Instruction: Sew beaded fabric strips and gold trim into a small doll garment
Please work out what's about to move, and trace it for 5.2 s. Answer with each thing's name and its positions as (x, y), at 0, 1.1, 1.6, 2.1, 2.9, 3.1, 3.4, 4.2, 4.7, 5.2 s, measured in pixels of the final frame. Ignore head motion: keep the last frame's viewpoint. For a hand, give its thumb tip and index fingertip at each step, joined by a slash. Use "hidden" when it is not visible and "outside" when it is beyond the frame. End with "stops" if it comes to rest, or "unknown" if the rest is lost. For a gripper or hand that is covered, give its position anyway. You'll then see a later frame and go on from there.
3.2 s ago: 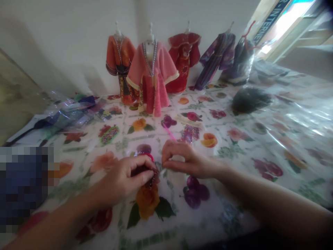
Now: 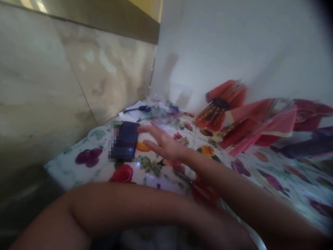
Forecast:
dark red beaded fabric strip: hidden hidden (260, 245) (244, 219) (233, 207) (236, 205) (234, 197) (225, 199) (221, 199) (221, 199)
thin white trim strip: hidden hidden outside (268, 225) (250, 205) (245, 201) (249, 194) (243, 193) (239, 192) (233, 193)
left hand: outside outside (254, 244)/outside (259, 213)/(254, 217) (248, 202)/(239, 206) (248, 199)/(241, 202) (243, 190)/(240, 192) (242, 195)/(235, 190) (242, 196)/(234, 190) (233, 192)/(231, 189)
right hand: (146, 142)/(138, 132) (189, 137)/(189, 139) (212, 178)/(208, 176) (222, 188)/(218, 184) (255, 193)/(250, 198) (258, 202)/(247, 197) (252, 200)/(247, 197) (242, 197)/(240, 195) (238, 195)/(234, 192) (241, 193)/(235, 196)

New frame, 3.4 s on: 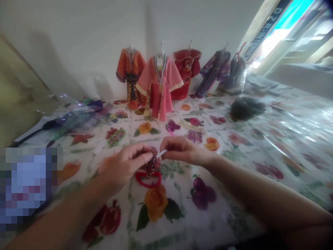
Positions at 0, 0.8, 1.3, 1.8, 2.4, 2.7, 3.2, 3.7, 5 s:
dark red beaded fabric strip: (152, 165) (149, 171) (148, 172) (149, 171) (145, 171) (143, 175) (148, 178) (155, 165) (155, 164)
thin white trim strip: (162, 153) (160, 155) (159, 155) (156, 159) (157, 156) (157, 157) (156, 156) (162, 155) (155, 157)
left hand: (155, 154)/(157, 156) (158, 158)/(155, 156) (159, 158)/(155, 156) (156, 158)/(155, 156) (153, 152)/(154, 153) (145, 152)/(141, 156) (148, 175)/(146, 176) (153, 163)/(149, 165) (158, 160)/(156, 164)
right hand: (164, 157)/(162, 156) (160, 159)/(159, 157) (160, 158)/(158, 157) (158, 156)/(159, 160) (161, 158)/(162, 158) (159, 155)/(163, 157) (158, 156)/(162, 158) (161, 151)/(164, 152) (158, 158)/(160, 160)

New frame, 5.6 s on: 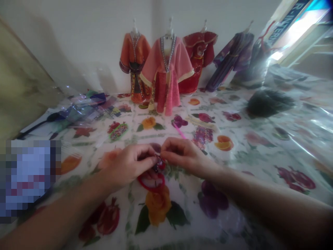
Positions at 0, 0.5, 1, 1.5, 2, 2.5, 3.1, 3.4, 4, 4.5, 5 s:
left hand: (162, 158)/(160, 161) (161, 159)/(160, 162) (160, 158)/(160, 162) (161, 156)/(161, 163) (159, 153)/(161, 157) (158, 154)/(161, 157) (156, 152)/(161, 156) (157, 151)/(158, 159) (155, 154)/(156, 159) (156, 156)/(157, 160) (158, 155)/(155, 161)
right hand: (161, 155)/(164, 158) (162, 156)/(164, 158) (161, 155)/(164, 159) (161, 156)/(163, 159) (163, 155)/(162, 157) (165, 154)/(161, 150) (163, 156)/(163, 157) (163, 157)/(164, 158) (163, 157)/(163, 158) (163, 158)/(163, 159) (163, 156)/(160, 156)

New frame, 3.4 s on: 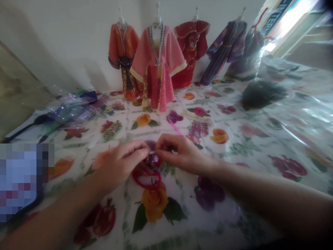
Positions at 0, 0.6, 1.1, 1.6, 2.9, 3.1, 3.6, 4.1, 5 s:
red-handled scissors: (144, 173) (144, 173) (144, 173) (144, 173) (144, 173) (144, 173) (138, 175) (148, 175) (162, 157)
dark red beaded fabric strip: (152, 160) (152, 161) (152, 161) (152, 160) (146, 147) (146, 140) (126, 142) (124, 137) (121, 126)
thin white trim strip: (152, 153) (151, 153) (151, 153) (152, 153) (138, 166) (126, 176) (111, 170) (105, 162) (112, 155)
left hand: (150, 149)/(152, 156) (149, 151)/(150, 156) (150, 153)/(151, 157) (152, 153)/(150, 159) (143, 138)/(146, 138) (135, 132)/(135, 132) (113, 121)/(115, 129) (112, 121)/(114, 127) (112, 119)/(117, 123)
right hand: (157, 154)/(158, 155) (157, 154)/(157, 155) (158, 154)/(158, 156) (157, 153)/(155, 153) (153, 211)/(136, 194) outside/(123, 229) (151, 191)/(140, 185) (154, 184)/(147, 170) (174, 174)/(140, 162)

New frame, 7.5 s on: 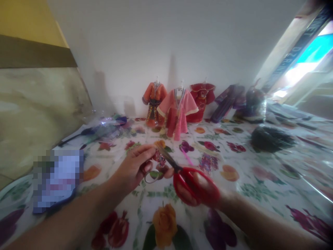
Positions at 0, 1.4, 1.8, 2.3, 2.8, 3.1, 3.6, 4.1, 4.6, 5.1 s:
red-handled scissors: (184, 176) (182, 196) stops
dark red beaded fabric strip: (159, 158) (172, 183) (172, 182) (172, 182) (171, 183) (170, 184) (171, 184) (171, 186) stops
thin white trim strip: (150, 178) hidden hidden hidden hidden hidden hidden (166, 201) stops
left hand: (156, 150)/(156, 152) (172, 178)/(172, 183) (172, 173)/(173, 176) (170, 177)/(169, 184) (169, 178)/(169, 185) (167, 178)/(169, 185) (168, 181)/(168, 187) (169, 183)/(168, 190) (168, 186)/(166, 192) (166, 181)/(168, 189)
right hand: (193, 172)/(171, 180) (177, 179)/(176, 180) (178, 181)/(178, 181) (176, 178)/(176, 180) (173, 180)/(175, 184) (173, 179)/(176, 183) (173, 180)/(175, 185) (172, 181)/(174, 187) (173, 185)/(173, 189) (173, 180)/(176, 186)

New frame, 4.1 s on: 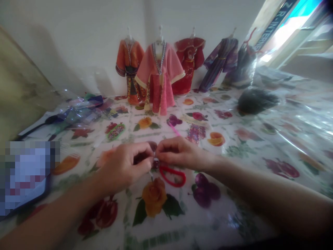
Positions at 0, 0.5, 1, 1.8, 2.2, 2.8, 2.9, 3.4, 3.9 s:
left hand: (153, 160)/(152, 167) (152, 163)/(150, 169) (150, 158)/(153, 165) (157, 162)/(152, 168) (157, 162)/(152, 170) (158, 161)/(154, 168) stops
right hand: (157, 157)/(160, 163) (157, 161)/(158, 165) (158, 156)/(161, 161) (157, 155)/(158, 156) (157, 147)/(158, 155) (157, 150)/(159, 159) (159, 144)/(159, 156) (157, 149)/(162, 163) (159, 146)/(162, 159)

